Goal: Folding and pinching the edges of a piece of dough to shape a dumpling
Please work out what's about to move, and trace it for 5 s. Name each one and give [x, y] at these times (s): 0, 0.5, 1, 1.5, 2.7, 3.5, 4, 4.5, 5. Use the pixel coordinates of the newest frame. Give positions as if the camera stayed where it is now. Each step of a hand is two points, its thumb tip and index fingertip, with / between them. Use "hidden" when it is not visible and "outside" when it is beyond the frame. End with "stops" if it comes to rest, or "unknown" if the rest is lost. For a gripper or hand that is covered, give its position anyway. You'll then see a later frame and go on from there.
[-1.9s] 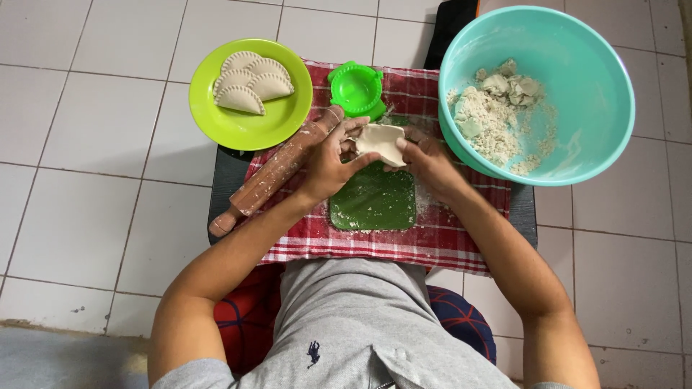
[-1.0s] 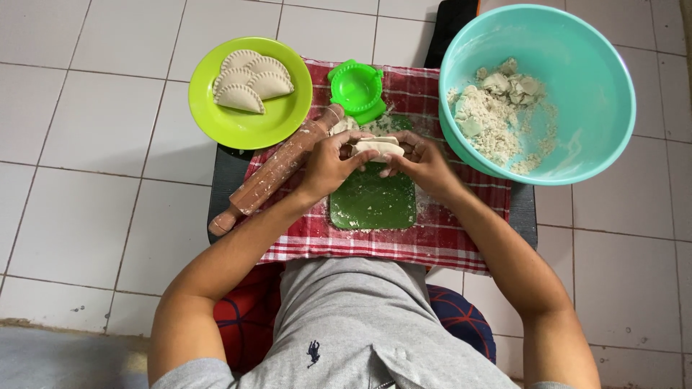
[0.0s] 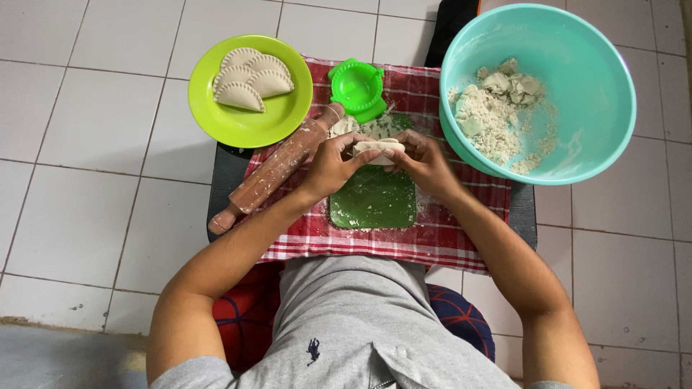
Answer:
left hand: [378, 149]/[375, 140] [378, 150]/[377, 144] [382, 153]/[382, 143] [374, 143]/[375, 143] [377, 146]/[376, 140] [378, 148]/[380, 142] [367, 139]/[368, 129] [377, 148]/[375, 139] [377, 146]/[374, 141]

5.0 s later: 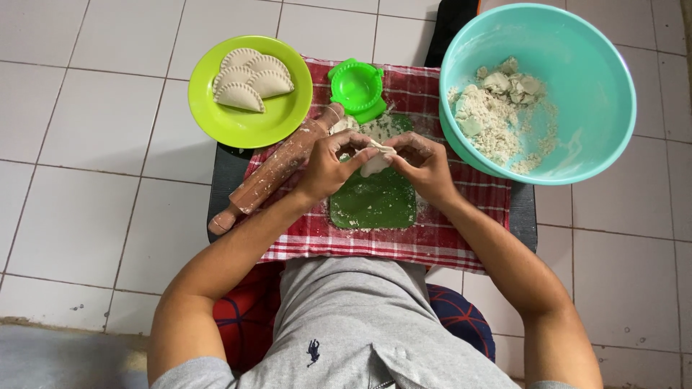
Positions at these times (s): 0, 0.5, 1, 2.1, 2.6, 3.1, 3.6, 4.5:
flattened piece of white dough: [377, 158] [374, 156] [376, 152] [381, 141] stops
left hand: [376, 147]/[374, 142] [375, 148]/[373, 143] [376, 150]/[372, 146] [377, 152]/[373, 153] [376, 149]/[372, 150] [377, 150]/[371, 153] [378, 152]/[371, 157] [366, 150]/[366, 160]
right hand: [383, 155]/[384, 143] [381, 156]/[382, 142] [383, 151]/[385, 144] [380, 151]/[384, 148] [380, 153]/[383, 149] [380, 157]/[384, 150] [379, 159]/[383, 151] [385, 155]/[389, 157]

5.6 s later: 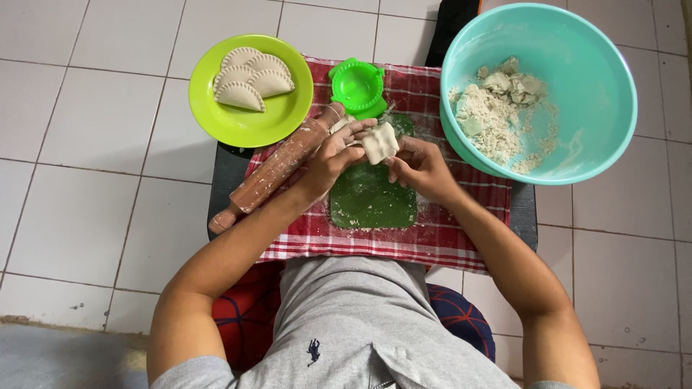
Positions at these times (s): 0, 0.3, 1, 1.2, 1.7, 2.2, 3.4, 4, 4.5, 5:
flattened piece of white dough: [378, 143] [375, 147] [373, 150] [373, 150] [375, 151] [378, 157] [376, 157] [379, 153] [379, 149] [380, 143]
left hand: [363, 149]/[373, 122] [377, 148]/[380, 129] [382, 158]/[383, 140] [383, 159]/[384, 139] [380, 154]/[381, 143] [377, 151]/[383, 143] [378, 155]/[374, 150] [377, 150]/[371, 150] [377, 149]/[367, 156] [378, 151]/[368, 147]
right hand: [387, 161]/[388, 163] [386, 158]/[386, 159] [376, 166]/[377, 148] [385, 157]/[385, 140] [385, 155]/[390, 147] [384, 154]/[388, 145] [383, 154]/[383, 146] [387, 153]/[388, 149] stops

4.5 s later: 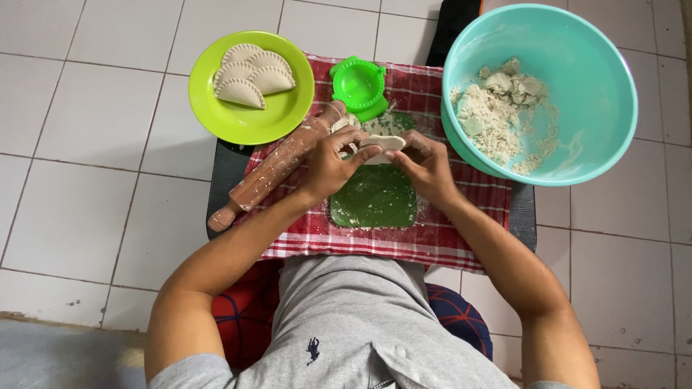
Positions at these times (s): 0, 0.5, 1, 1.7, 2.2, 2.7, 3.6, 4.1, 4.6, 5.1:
flattened piece of white dough: [381, 147] [382, 141] [381, 138] [381, 133] [377, 134] [379, 139] [380, 148] [380, 150] [378, 153] [377, 158]
left hand: [380, 147]/[369, 153] [380, 149]/[370, 145] [379, 147]/[361, 155] [376, 156]/[370, 149] [378, 146]/[377, 141] [377, 146]/[369, 147] [380, 149]/[377, 146] [377, 152]/[369, 153] [374, 151]/[371, 147] [376, 149]/[375, 150]

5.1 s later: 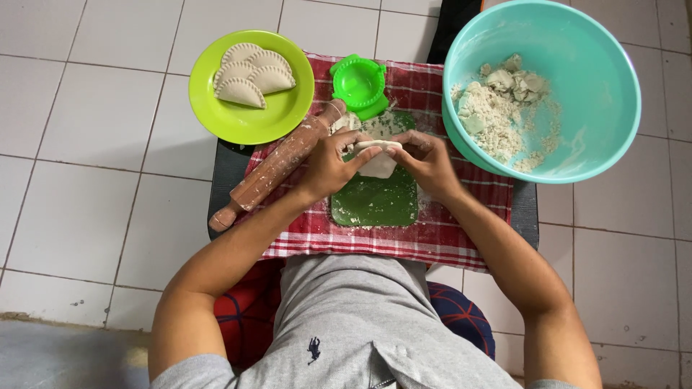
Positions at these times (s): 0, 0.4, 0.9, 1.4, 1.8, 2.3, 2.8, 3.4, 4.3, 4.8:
flattened piece of white dough: [377, 157] [377, 158] [377, 152] [376, 141] [375, 137] [376, 157] [376, 149] [373, 154] [381, 163] [383, 160]
left hand: [377, 147]/[376, 149] [377, 150]/[376, 148] [372, 140]/[376, 141] [376, 147]/[370, 131] [374, 144]/[369, 126] [382, 157]/[379, 142] [383, 158]/[376, 146] [381, 149]/[374, 140] stops
right hand: [387, 150]/[386, 142] [388, 150]/[389, 129] [386, 153]/[382, 135] [380, 157]/[383, 155] [382, 154]/[381, 148] [404, 136]/[401, 137] [385, 151]/[389, 146] [381, 155]/[383, 152] [393, 143]/[387, 150] [396, 144]/[391, 146]

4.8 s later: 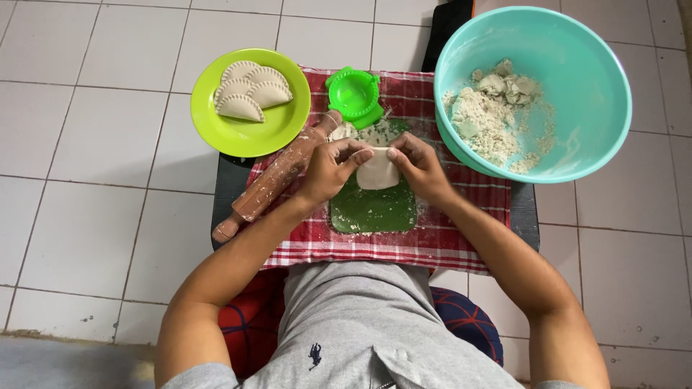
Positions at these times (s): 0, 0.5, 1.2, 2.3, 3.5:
flattened piece of white dough: [377, 169] [390, 145] [379, 150] [373, 158] [370, 162]
left hand: [371, 148]/[373, 149] [367, 177]/[372, 125] [381, 163]/[374, 138] [374, 151]/[372, 149] [370, 152]/[374, 133]
right hand: [390, 152]/[386, 155] [400, 141]/[396, 140] [382, 161]/[382, 142] [380, 157]/[377, 153] [372, 175]/[376, 181]

